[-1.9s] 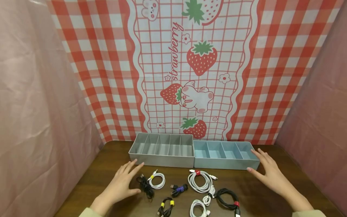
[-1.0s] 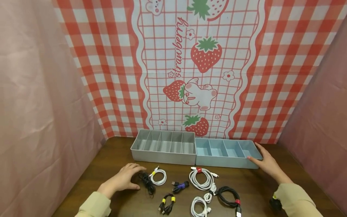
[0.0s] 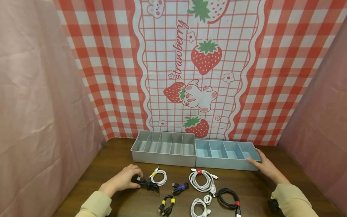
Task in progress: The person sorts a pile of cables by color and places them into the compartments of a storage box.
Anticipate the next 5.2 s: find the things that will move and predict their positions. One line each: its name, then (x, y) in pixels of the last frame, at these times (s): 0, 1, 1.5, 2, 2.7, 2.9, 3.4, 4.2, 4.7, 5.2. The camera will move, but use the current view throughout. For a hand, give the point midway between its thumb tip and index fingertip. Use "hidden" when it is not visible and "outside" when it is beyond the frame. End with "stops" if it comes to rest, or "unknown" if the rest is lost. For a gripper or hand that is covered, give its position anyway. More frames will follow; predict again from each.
small black bundled cable: (147, 184) (153, 184) (155, 182) (150, 179) (151, 168) (151, 163) (151, 154) (151, 144) stops
left hand: (145, 181) (147, 179) (151, 176) (150, 171) (151, 160) (151, 156) (151, 149) (151, 139) stops

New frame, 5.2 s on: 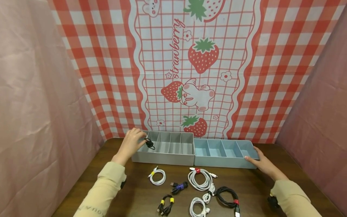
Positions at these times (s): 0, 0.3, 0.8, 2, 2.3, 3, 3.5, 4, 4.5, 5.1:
left hand: (151, 139) (152, 139) (151, 140) (150, 143) (149, 144) (146, 146) (146, 146) (147, 148) (151, 153) (158, 167)

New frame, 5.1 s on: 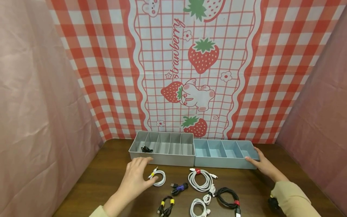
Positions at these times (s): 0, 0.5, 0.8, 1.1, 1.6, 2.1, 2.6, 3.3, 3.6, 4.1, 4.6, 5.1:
black cable with two yellow ties: (166, 206) (166, 206) (166, 206) (166, 206) (166, 206) (166, 206) (166, 206) (165, 203) (166, 202) (166, 199) (166, 196) (165, 194)
left hand: (159, 168) (166, 183) (168, 190) (170, 197) (171, 203) (170, 206) (167, 207) (162, 204) (162, 201) (163, 195) (164, 191) (165, 188)

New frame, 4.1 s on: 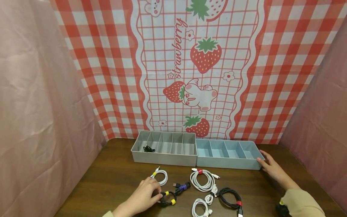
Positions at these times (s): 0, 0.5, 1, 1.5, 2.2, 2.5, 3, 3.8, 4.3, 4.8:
black cable with two yellow ties: (168, 198) (168, 196) (166, 194) (165, 187) (164, 178) (164, 173) (164, 163) (163, 149) (163, 143) (163, 137)
left hand: (165, 194) (166, 191) (166, 188) (164, 182) (162, 173) (162, 169) (161, 160) (160, 148) (160, 141) (161, 135)

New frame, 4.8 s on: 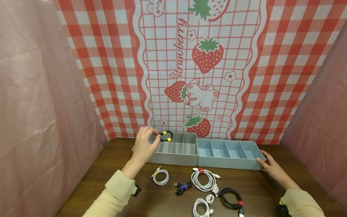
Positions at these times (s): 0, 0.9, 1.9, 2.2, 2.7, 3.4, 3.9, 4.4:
black cable with two yellow ties: (165, 136) (165, 134) (164, 139) (165, 140) (165, 144) (165, 148) stops
left hand: (163, 135) (164, 132) (164, 136) (165, 137) (167, 140) (168, 144) stops

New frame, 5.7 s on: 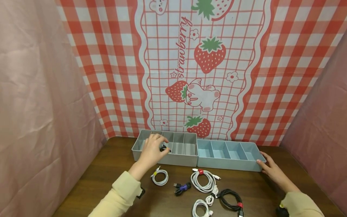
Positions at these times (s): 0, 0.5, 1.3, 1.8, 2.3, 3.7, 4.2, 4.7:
left hand: (173, 146) (175, 153) (181, 170) (184, 180) (183, 187) stops

